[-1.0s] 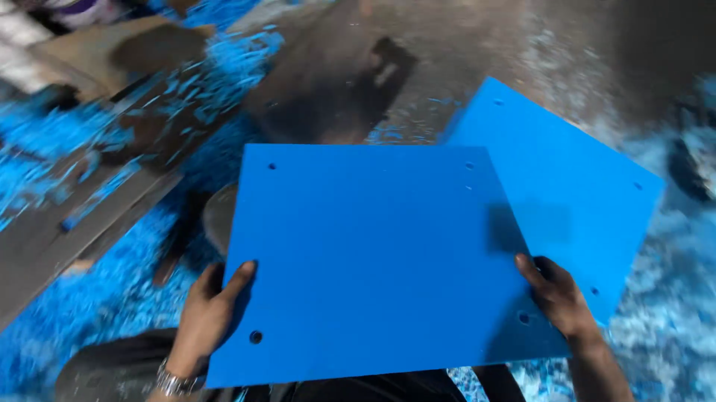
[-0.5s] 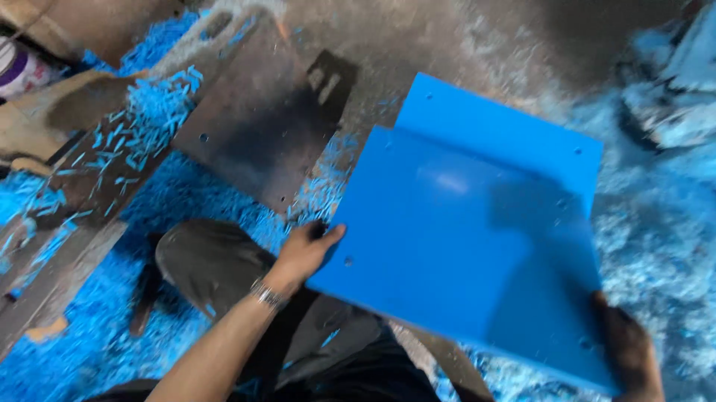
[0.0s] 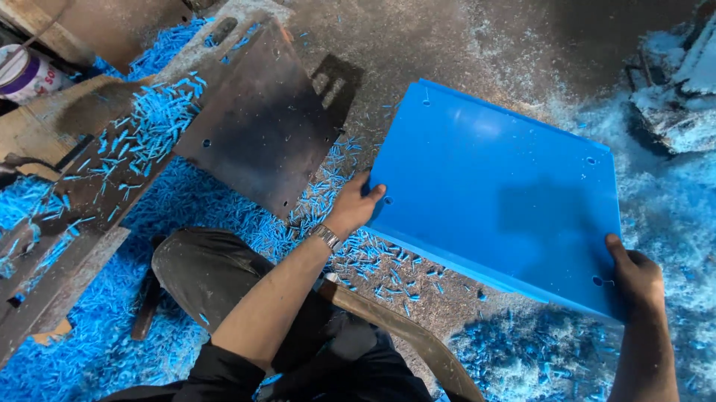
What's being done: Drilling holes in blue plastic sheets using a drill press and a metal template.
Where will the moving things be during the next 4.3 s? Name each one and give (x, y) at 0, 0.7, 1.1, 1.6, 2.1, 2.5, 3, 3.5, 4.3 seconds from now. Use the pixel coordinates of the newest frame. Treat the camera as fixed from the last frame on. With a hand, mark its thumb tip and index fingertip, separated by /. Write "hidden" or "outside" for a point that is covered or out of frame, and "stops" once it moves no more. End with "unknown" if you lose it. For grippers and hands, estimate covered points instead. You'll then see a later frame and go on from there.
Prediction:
blue plastic sheet with drilled corner holes: (500, 195) (499, 195) (498, 194) (503, 189) (484, 195) (484, 195) (484, 195) hidden hidden
left hand: (382, 190)/(377, 177) (381, 243)/(368, 183) (384, 242)/(374, 183) (398, 221)/(392, 215) (338, 186)/(334, 190) (316, 236)/(312, 229) (293, 226)/(297, 230) outside outside
right hand: (613, 240)/(619, 262) (587, 244)/(617, 269) (597, 238)/(613, 263) (602, 236)/(614, 261) (563, 220)/(593, 221) (443, 105)/(456, 102) (351, 164)/(367, 176) (218, 320)/(216, 312) outside

